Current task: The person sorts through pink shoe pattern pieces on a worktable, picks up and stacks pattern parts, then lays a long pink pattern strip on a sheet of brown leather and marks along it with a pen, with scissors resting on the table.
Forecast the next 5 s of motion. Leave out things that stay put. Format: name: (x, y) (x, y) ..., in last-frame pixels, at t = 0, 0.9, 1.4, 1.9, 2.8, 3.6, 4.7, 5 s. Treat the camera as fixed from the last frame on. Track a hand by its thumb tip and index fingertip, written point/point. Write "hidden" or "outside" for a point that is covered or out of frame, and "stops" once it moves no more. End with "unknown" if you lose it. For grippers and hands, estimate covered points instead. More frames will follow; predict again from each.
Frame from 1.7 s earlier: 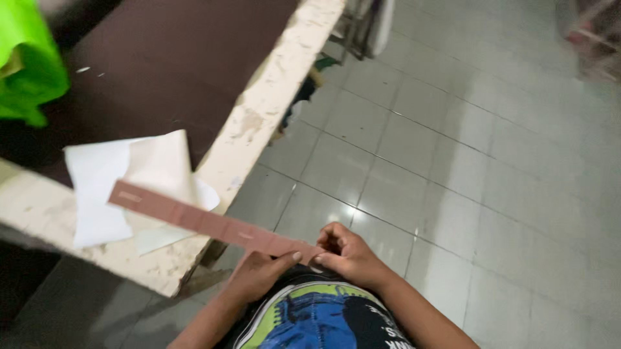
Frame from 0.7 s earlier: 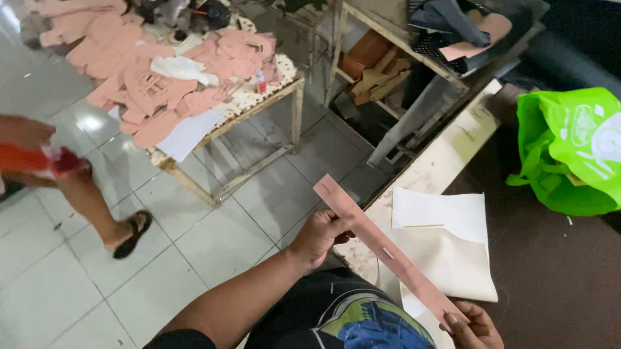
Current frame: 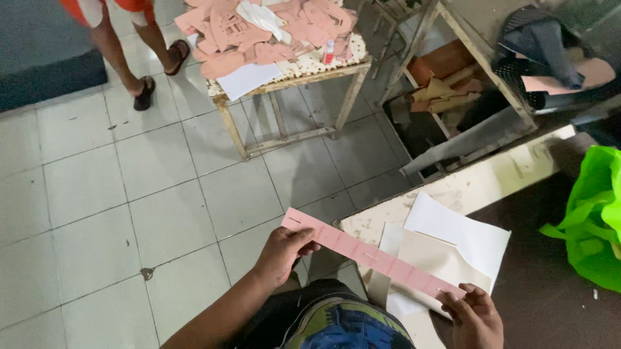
long pink pattern strip: (372, 258) (337, 87) (241, 115) (223, 93) (241, 68) (254, 38) (254, 51) (253, 53)
left hand: (310, 231)/(317, 233) (280, 154)/(296, 156) (242, 108)/(255, 105) (223, 73)/(234, 82) (235, 58)/(243, 62) (238, 19)/(250, 19) (240, 35)/(253, 37) (237, 36)/(248, 36)
right hand: (457, 300)/(461, 290) (371, 147)/(371, 139) (347, 110)/(349, 107) outside outside outside outside outside

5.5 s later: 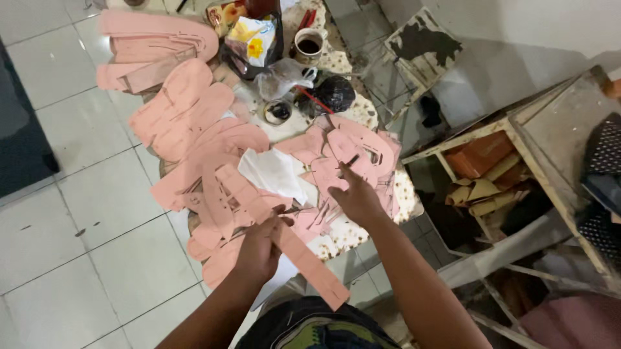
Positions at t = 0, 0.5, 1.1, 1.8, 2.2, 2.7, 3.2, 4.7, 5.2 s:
long pink pattern strip: (282, 237) (324, 272) outside outside outside outside outside outside outside
black and white pen: (345, 168) (312, 169) hidden hidden hidden hidden hidden hidden hidden
left hand: (281, 224)/(288, 215) (320, 253)/(327, 244) outside outside outside outside outside outside outside
right hand: (329, 188)/(341, 162) (368, 327)/(368, 321) outside outside outside outside outside outside outside

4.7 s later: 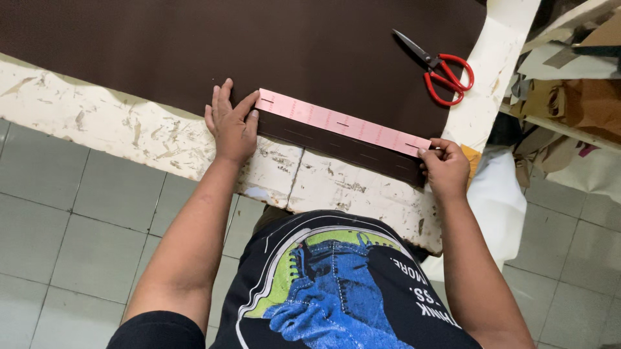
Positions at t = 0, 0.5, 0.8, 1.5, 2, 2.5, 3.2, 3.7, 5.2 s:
left hand: (259, 105)/(265, 83) (259, 110)/(262, 85) (259, 112)/(260, 88) (257, 116)/(259, 93) (260, 115)/(261, 91) (255, 115)/(261, 91) (260, 114)/(259, 93) (261, 113)/(257, 97) (246, 115)/(249, 90)
right hand: (421, 149)/(429, 141) (421, 149)/(429, 142) (425, 150)/(428, 143) (427, 159)/(430, 149) (423, 162)/(429, 149) (421, 162)/(429, 148) (421, 162)/(427, 148) (420, 162)/(425, 149) (414, 168)/(423, 151)

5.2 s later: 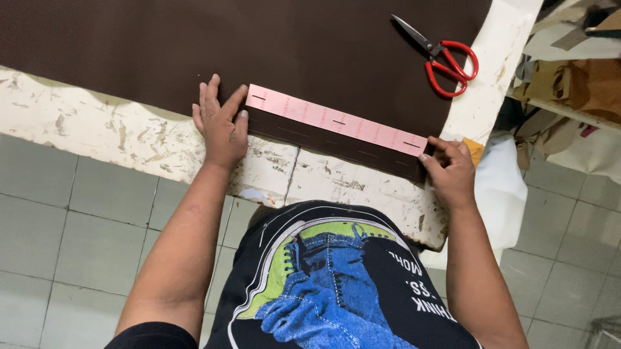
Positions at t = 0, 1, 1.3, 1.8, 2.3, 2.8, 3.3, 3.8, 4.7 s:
long pink pattern strip: (339, 122) (335, 122) (333, 122) (331, 119) (330, 112) (337, 110) stops
left hand: (245, 111)/(246, 83) (238, 112)/(246, 97) (240, 113)/(247, 98) (243, 118)/(243, 95) (210, 194)/(178, 178) (150, 234)/(148, 225) (17, 273)/(24, 265) outside outside
right hand: (421, 159)/(430, 141) (422, 156)/(426, 139) (416, 156)/(426, 140) (410, 155)/(400, 141) (393, 147)/(387, 130) (205, 149)/(192, 133) (16, 104)/(2, 86) outside outside

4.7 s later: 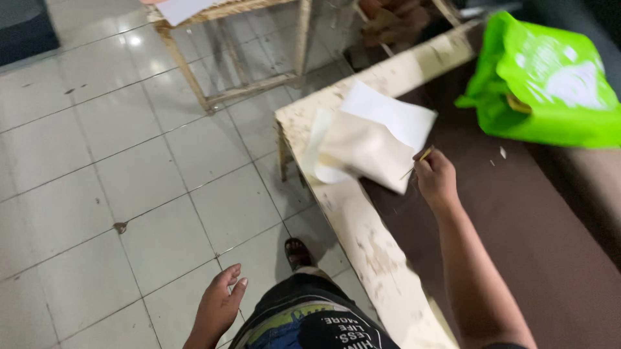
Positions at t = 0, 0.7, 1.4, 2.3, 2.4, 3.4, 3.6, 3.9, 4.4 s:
thin gold marking pen: (417, 162) outside outside outside outside outside outside outside outside
left hand: (245, 280)/(237, 266) outside outside outside outside outside outside outside outside
right hand: (418, 161)/(414, 159) outside outside outside outside outside outside outside outside

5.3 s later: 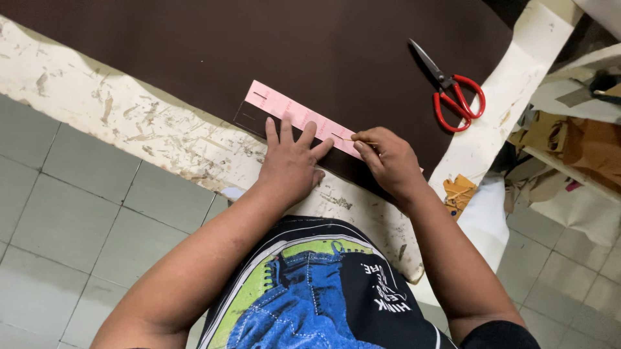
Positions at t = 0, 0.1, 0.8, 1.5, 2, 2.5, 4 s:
thin gold marking pen: (365, 142) (380, 142) (426, 175) (446, 187) (439, 190) (431, 162) (399, 148)
left hand: (322, 177)/(331, 139) (324, 175)/(333, 137) (331, 180)/(343, 142) (329, 178)/(342, 142) (330, 178)/(343, 142) (330, 181)/(335, 135) (322, 169)/(313, 135)
right hand: (358, 145)/(356, 139) (375, 142)/(369, 139) (420, 173)/(418, 170) (436, 184)/(432, 179) (427, 187)/(427, 182) (421, 159)/(419, 154) (383, 167)/(398, 144)

